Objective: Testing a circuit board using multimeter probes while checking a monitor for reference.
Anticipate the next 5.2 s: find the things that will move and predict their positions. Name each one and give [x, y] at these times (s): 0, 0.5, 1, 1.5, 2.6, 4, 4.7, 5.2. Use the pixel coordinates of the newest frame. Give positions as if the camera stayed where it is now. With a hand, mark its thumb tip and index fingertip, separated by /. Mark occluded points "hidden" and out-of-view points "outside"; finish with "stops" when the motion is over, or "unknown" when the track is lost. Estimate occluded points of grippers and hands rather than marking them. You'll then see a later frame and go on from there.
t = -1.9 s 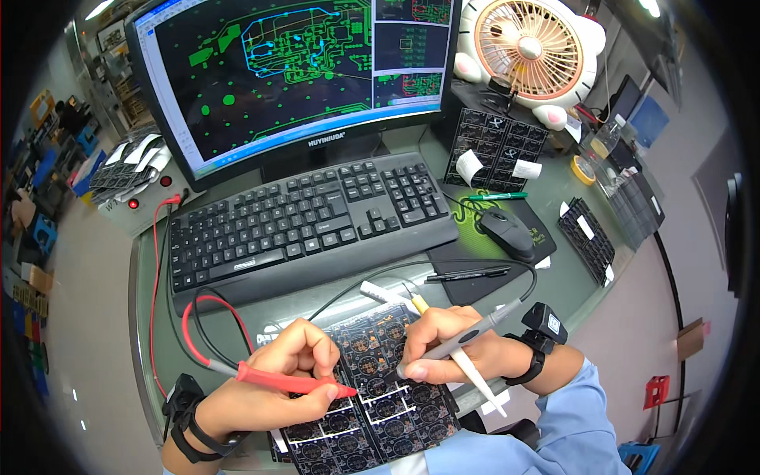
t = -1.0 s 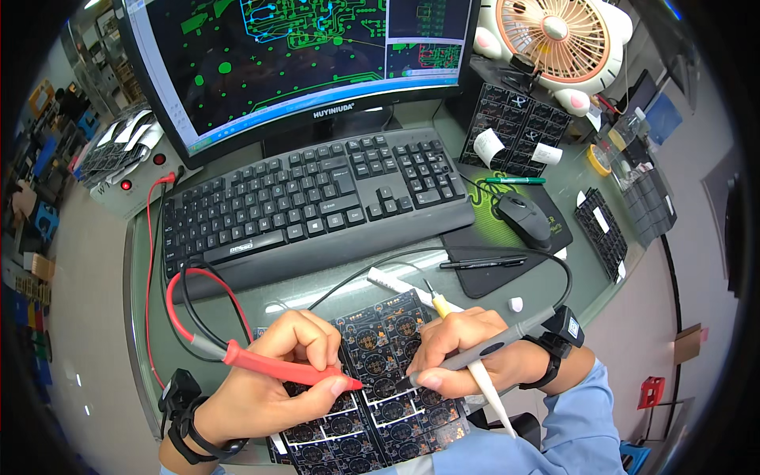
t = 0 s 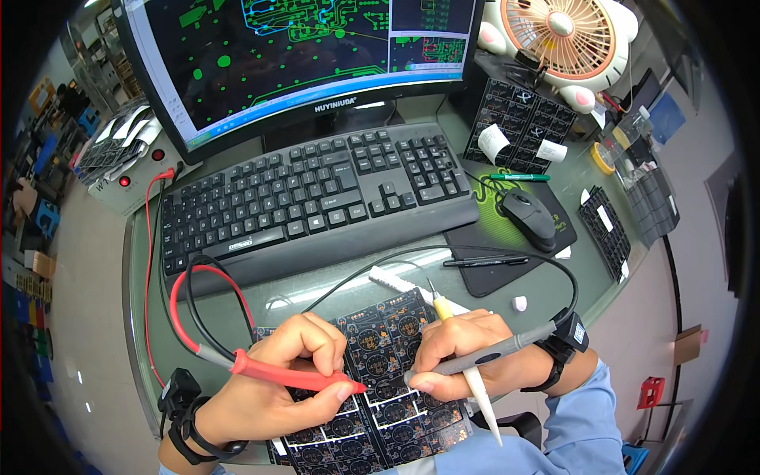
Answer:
red multimeter probe: [294, 378] [296, 379] [298, 382] [301, 386] [299, 376] [316, 359] [301, 363] [303, 373]
gray multimeter probe: [473, 359] [472, 359] [470, 354] [466, 349] [471, 356] [455, 346] [466, 344] [473, 352]
left hand: [348, 391]/[325, 369] [356, 396]/[324, 370] [355, 395]/[331, 375] [358, 397]/[333, 377] [354, 389]/[331, 370] [361, 377]/[337, 360] [356, 380]/[327, 363] [359, 386]/[330, 370]
right hand: [412, 391]/[427, 370] [411, 391]/[426, 370] [405, 388]/[424, 367] [394, 389]/[426, 363] [401, 390]/[425, 372] [399, 387]/[418, 365] [398, 385]/[420, 364] [405, 391]/[434, 371]

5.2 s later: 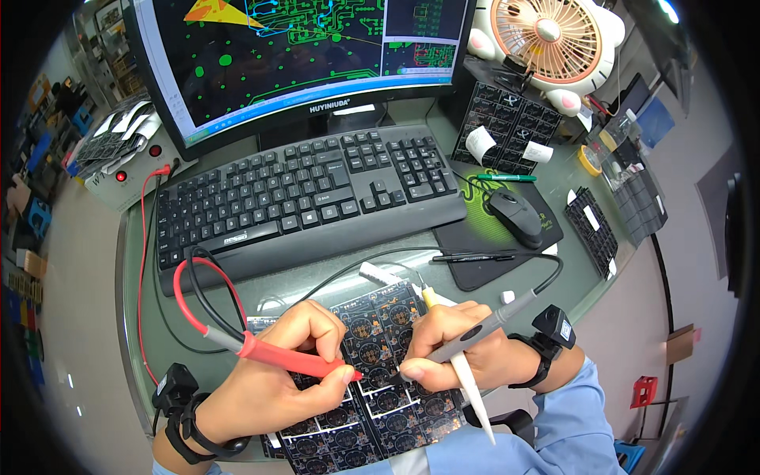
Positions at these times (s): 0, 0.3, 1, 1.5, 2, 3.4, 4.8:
red multimeter probe: [297, 361] [296, 364] [296, 360] [299, 359] [288, 355] [223, 386] [187, 333]
gray multimeter probe: [464, 340] [468, 342] [465, 341] [456, 313] [271, 304] [228, 352] [175, 288]
white and yellow craft knife: [458, 360] [462, 362] [461, 360] [460, 347] [504, 248] [507, 315] [497, 336]
white paint marker: [404, 285] [404, 285] [404, 285] [404, 285] [404, 285] [479, 293] [488, 301]
white marker cap: [372, 272] [372, 272] [372, 272] [372, 272] [372, 272] [302, 377] [216, 278]
left hand: [352, 375]/[324, 358] [355, 378]/[326, 359] [354, 377]/[325, 357] [352, 376]/[339, 340] [342, 372]/[331, 333] [278, 411]/[325, 449] [223, 321]/[255, 318]
right hand: [399, 379]/[426, 359] [402, 376]/[428, 361] [402, 373]/[426, 359] [396, 357]/[423, 343] [462, 238]/[464, 243] [425, 351]/[430, 313] [435, 346]/[451, 331]

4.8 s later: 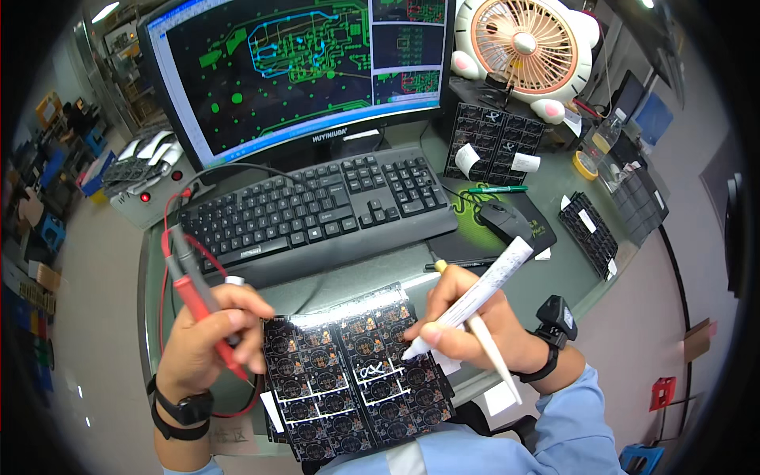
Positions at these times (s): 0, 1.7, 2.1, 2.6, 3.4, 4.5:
red multimeter probe: [208, 323] [287, 312] [238, 307] [262, 307] [269, 311] [204, 327]
gray multimeter probe: [199, 285] [303, 253] [245, 252] [271, 262] [281, 270] [208, 281]
white and yellow craft knife: [477, 328] hidden hidden [439, 308] [442, 307] [418, 280]
white paint marker: [471, 298] [513, 258] [400, 232] [422, 295] [443, 271] [397, 252]
black circuit board panel: [353, 374] [401, 396] [361, 309] [367, 297] [376, 309] [340, 336]
white paper label: hidden hidden [366, 326] [357, 313] [307, 341] [246, 365]
left hand: [238, 313]/[266, 313] [322, 282]/[332, 294] [239, 274]/[273, 295] [305, 296]/[305, 298] [310, 304]/[315, 291] [241, 317]/[250, 315]
right hand: [419, 336]/[436, 325] [476, 298]/[487, 267] [377, 231]/[372, 217] [402, 307]/[401, 292] [383, 296]/[398, 282] [368, 264]/[342, 238]

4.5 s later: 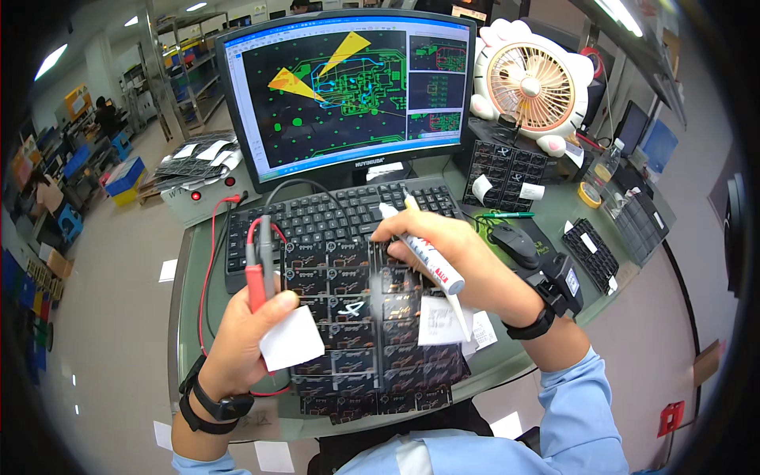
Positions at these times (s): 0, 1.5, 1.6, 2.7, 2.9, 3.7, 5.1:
red multimeter probe: [258, 303] [297, 393] [297, 393] [287, 394] [294, 390] [292, 389] [277, 385]
gray multimeter probe: [268, 264] [291, 361] [291, 361] [286, 363] [293, 357] [291, 358] [273, 360]
white and yellow craft knife: [442, 271] [408, 320] [407, 321] [477, 331] [430, 379] [419, 409] [571, 279]
white paint marker: [425, 252] [373, 294] [372, 294] [438, 295] stops
white marker cap: hidden [336, 348] [336, 348] [398, 283] stops
black circuit board panel: [374, 323] [373, 361] stops
white paper label: [291, 340] hidden hidden hidden hidden hidden [316, 405]
left hand: [296, 295]/[300, 298] [307, 372]/[336, 403] [306, 371]/[336, 402] [308, 377]/[317, 407] [314, 374]/[320, 403] [313, 371]/[322, 407] [303, 377]/[308, 413]
right hand: [403, 259]/[386, 236] [344, 330]/[354, 312] [342, 329]/[352, 313] [416, 344]/[401, 333] [390, 392]/[378, 373] [390, 406]/[399, 392] [619, 297]/[597, 289]

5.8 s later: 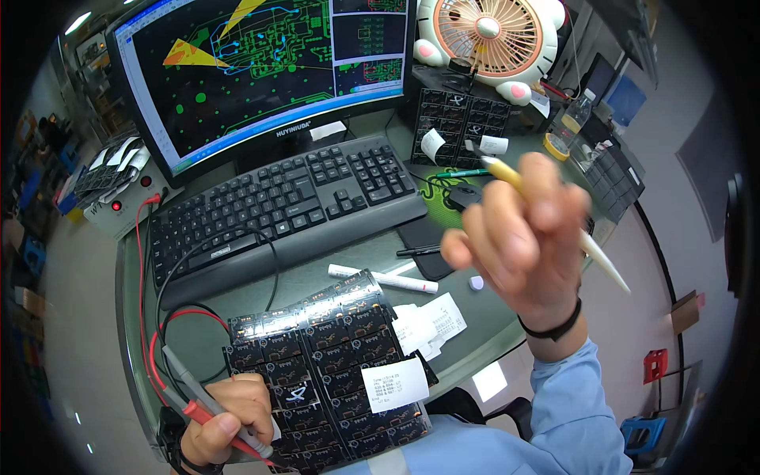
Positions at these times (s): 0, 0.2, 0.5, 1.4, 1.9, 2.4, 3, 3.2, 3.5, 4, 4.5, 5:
red multimeter probe: [220, 430] [214, 435] [207, 424] [208, 420] [232, 422] [233, 423] [239, 427] [242, 425] [235, 428] [226, 444] [203, 435] [196, 424]
gray multimeter probe: [208, 401] [205, 410] [206, 402] [207, 398] [228, 398] [226, 396] [227, 396] [230, 393] [228, 401] [213, 415] [199, 412] [196, 408]
white and yellow craft knife: [558, 220] [506, 180] [439, 182] [403, 174] [398, 183] [438, 183] [313, 239] [283, 248] [325, 239] [430, 287] [429, 300] [425, 296]
left hand: [236, 417]/[266, 441] [237, 433]/[267, 450] [242, 436]/[262, 450] [241, 432]/[263, 444] [253, 415]/[274, 438] [253, 416]/[274, 439] [245, 416]/[276, 435] [248, 413]/[277, 433] [253, 418]/[271, 441] [245, 436]/[270, 448] [244, 448]/[268, 459] [238, 444]/[270, 459]
right hand: [581, 190]/[545, 212] [468, 136]/[444, 141] [409, 159]/[408, 157] [388, 154]/[394, 153] [378, 159]/[385, 159] [418, 160]/[426, 166] [277, 236]/[283, 230] [258, 249]/[263, 242] [279, 238]/[284, 236] [382, 294]/[380, 286] [385, 317]/[384, 304] [386, 319]/[385, 307]

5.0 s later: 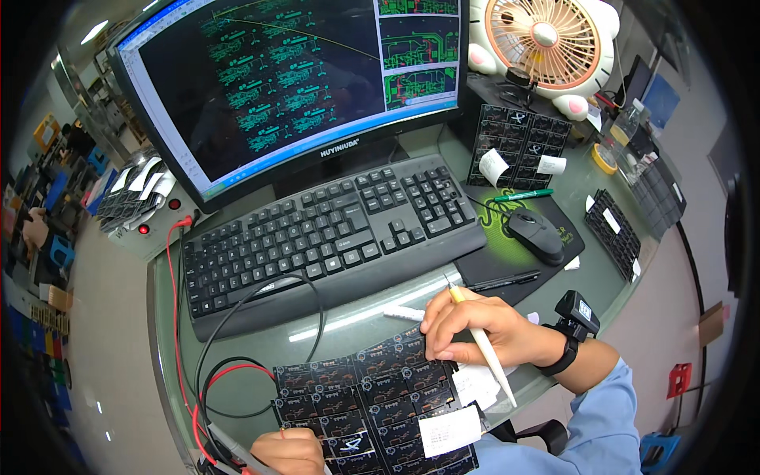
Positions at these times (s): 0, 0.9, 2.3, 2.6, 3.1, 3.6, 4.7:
red multimeter probe: [246, 470] [247, 472] [244, 468] [244, 469] outside outside [246, 468]
gray multimeter probe: [246, 455] [242, 451] [241, 451] [242, 450] [263, 456] [263, 458] [242, 450]
white and yellow craft knife: [481, 340] hidden [481, 344] [480, 343] [462, 312] [444, 330] hidden
black circuit board panel: [370, 416] [370, 415] [369, 415] [368, 414] [372, 428] [366, 432] [367, 413]

